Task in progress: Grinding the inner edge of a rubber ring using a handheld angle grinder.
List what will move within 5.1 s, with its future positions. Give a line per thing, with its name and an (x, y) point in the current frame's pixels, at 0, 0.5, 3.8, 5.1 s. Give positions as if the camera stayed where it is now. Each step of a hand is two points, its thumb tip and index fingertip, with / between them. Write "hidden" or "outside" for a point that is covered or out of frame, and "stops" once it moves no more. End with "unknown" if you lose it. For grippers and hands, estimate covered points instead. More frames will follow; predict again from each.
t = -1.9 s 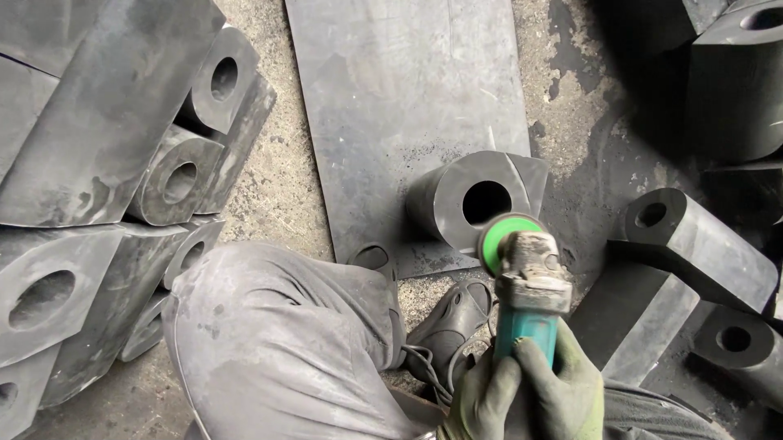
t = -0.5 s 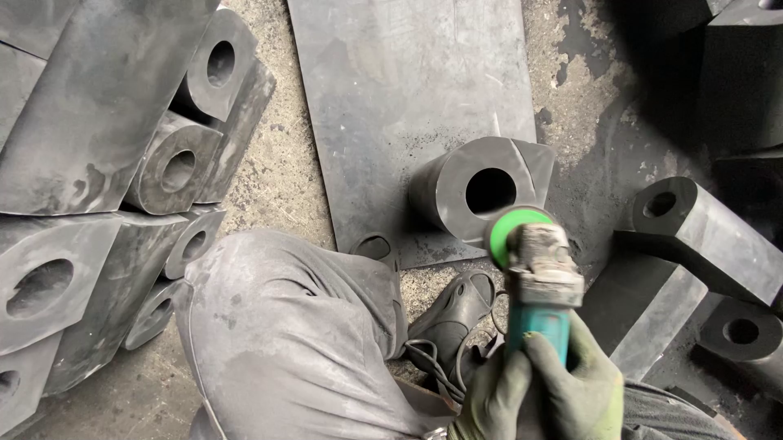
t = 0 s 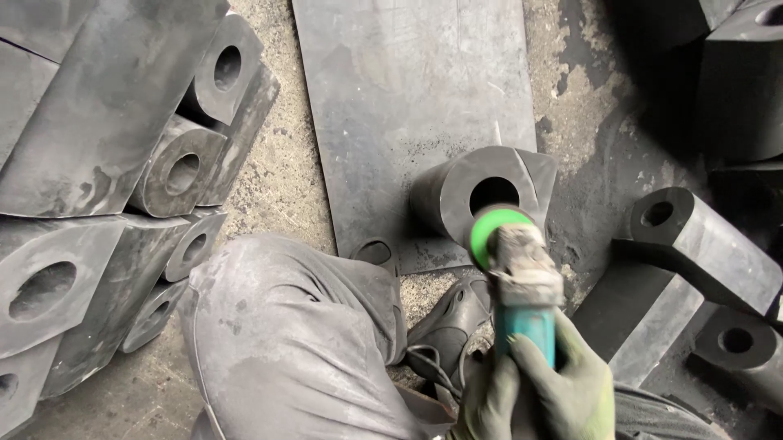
teal angle grinder with green disc: (526, 291) (553, 291) (541, 283) (544, 278)
right hand: (517, 339)/(538, 299) (547, 342)/(564, 310) (528, 341)/(549, 296) (526, 335)/(549, 294)

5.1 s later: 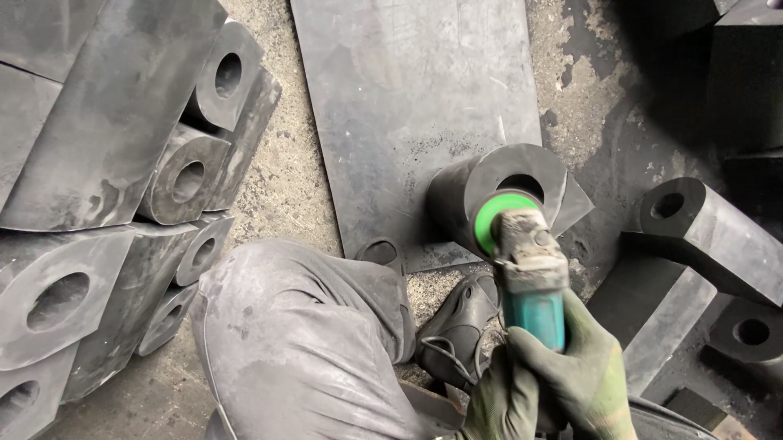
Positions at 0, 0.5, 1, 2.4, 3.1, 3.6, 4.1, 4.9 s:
teal angle grinder with green disc: (532, 274) (543, 276) (643, 321) (577, 282) (579, 268) (604, 231) (700, 222) (540, 288)
D-shaped black rubber block with hole: (508, 198) (508, 198) (508, 198) (508, 198) (508, 198) (508, 198) (497, 215) (487, 225)
right hand: (515, 331)/(537, 289) (525, 332)/(547, 292) (617, 334)/(630, 311) (567, 321)/(585, 249) (567, 309)/(581, 234) (579, 264)/(606, 213) (659, 247)/(696, 217) (548, 327)/(552, 243)

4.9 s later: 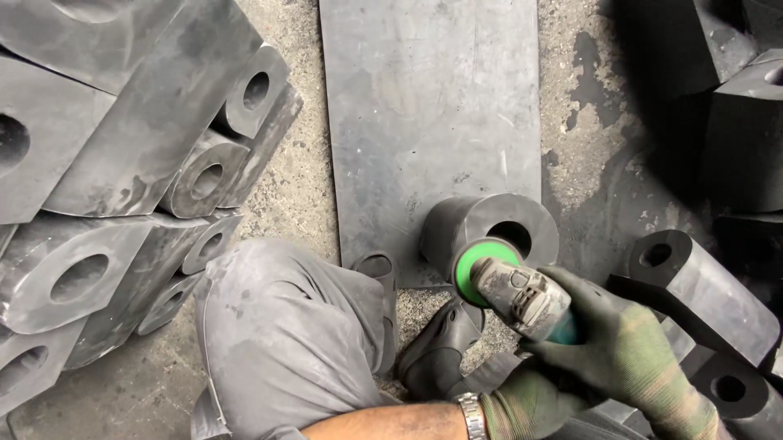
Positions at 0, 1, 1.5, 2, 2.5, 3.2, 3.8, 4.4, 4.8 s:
teal angle grinder with green disc: (536, 306) (546, 298) (547, 292) (559, 263) (543, 296) (555, 269) (555, 276) (540, 321) (548, 309)
left hand: (605, 398)/(602, 368) (597, 371)/(594, 370) (597, 378)/(599, 376) (597, 362)/(597, 368) (596, 374)/(597, 380) (583, 366)/(571, 370) (589, 368)/(591, 367) (601, 386)/(603, 388) (596, 377)/(595, 386)
right hand: (538, 342)/(553, 264) (541, 326)/(554, 250) (539, 325)/(554, 251) (540, 319)/(560, 249) (536, 324)/(549, 251) (534, 301)/(569, 237) (534, 310)/(566, 247) (546, 351)/(550, 272) (543, 345)/(554, 272)

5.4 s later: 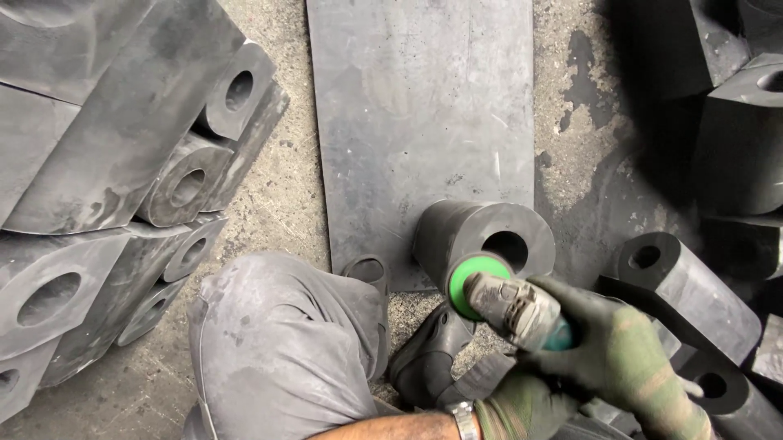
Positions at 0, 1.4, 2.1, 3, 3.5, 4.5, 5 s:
teal angle grinder with green disc: (531, 317) (623, 254) (539, 357) (676, 432) (604, 385) (479, 354) (487, 349)
D-shaped black rubber block with hole: (487, 248) (487, 248) (487, 248) (487, 248) (492, 254) (635, 329) (635, 329)
left hand: (588, 387)/(587, 388) (592, 360)/(573, 349) (520, 433)/(518, 385) (527, 309)/(526, 279) (510, 246)/(526, 199) (429, 428)/(424, 385) (449, 434)/(435, 377)
right hand: (528, 345)/(538, 265) (590, 273)/(618, 252) (517, 401)/(524, 371) outside/(638, 413) (580, 411)/(566, 388) (477, 414)/(491, 372) (478, 406)/(496, 363)

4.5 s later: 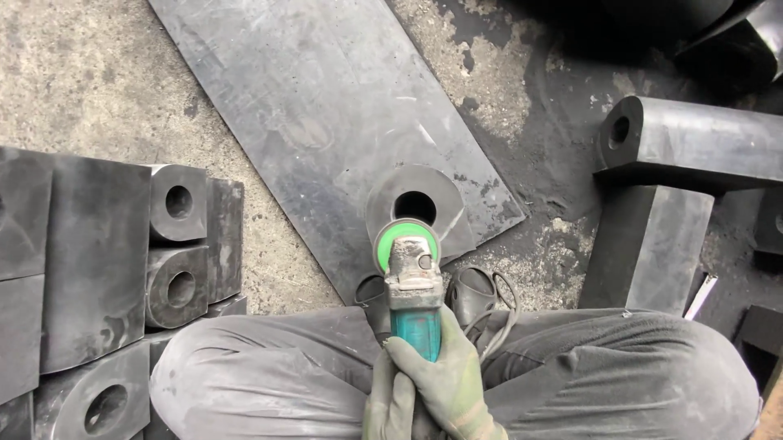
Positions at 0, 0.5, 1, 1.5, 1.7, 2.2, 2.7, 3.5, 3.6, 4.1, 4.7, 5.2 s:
teal angle grinder with green disc: (415, 296) (415, 289) (431, 282) (431, 277) (435, 276) (426, 275) (410, 288) (402, 293) (423, 288) (429, 275) (420, 286) (442, 293)
left hand: (404, 374)/(404, 343) (405, 369)/(402, 332) (406, 362)/(401, 324) (413, 356)/(403, 319) (410, 355)/(402, 317) (409, 356)/(401, 317) (401, 368)/(398, 331) (394, 375)/(388, 336) (399, 370)/(390, 330) (406, 358)/(396, 318) (399, 368)/(393, 327) (407, 374)/(399, 331)
right hand: (395, 341)/(416, 305) (398, 335)/(421, 296) (403, 327)/(423, 302) (407, 321)/(424, 295) (408, 322)/(425, 297) (405, 320)/(423, 292) (393, 335)/(411, 304) (385, 341)/(406, 309) (395, 336)/(413, 312) (404, 322)/(421, 299) (398, 334)/(416, 306) (412, 336)/(425, 318)

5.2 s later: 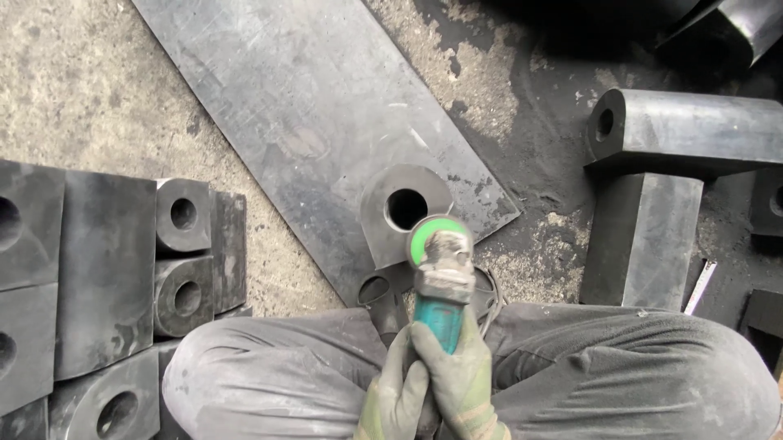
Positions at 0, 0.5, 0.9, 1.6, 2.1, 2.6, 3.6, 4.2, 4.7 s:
teal angle grinder with green disc: (443, 286) (551, 303) (519, 289) (419, 285) (402, 273) (403, 269) (394, 255) (385, 245) (413, 270)
D-shaped black rubber block with hole: (407, 214) (407, 214) (403, 213) (384, 231) stops
left hand: (412, 367)/(404, 326) (441, 306)/(439, 281) (395, 191)/(374, 173) (408, 378)/(403, 362) (409, 366)/(402, 338) (396, 369)/(385, 347) (381, 346)/(379, 317) (374, 339)/(377, 317) (390, 363)/(389, 335)
right hand: (414, 329)/(428, 312) (515, 332)/(525, 314) (489, 336)/(501, 308) (396, 338)/(422, 293) (379, 319)/(402, 279) (371, 312)/(396, 276) (364, 299)/(390, 272) (359, 294)/(388, 271) (373, 316)/(400, 290)

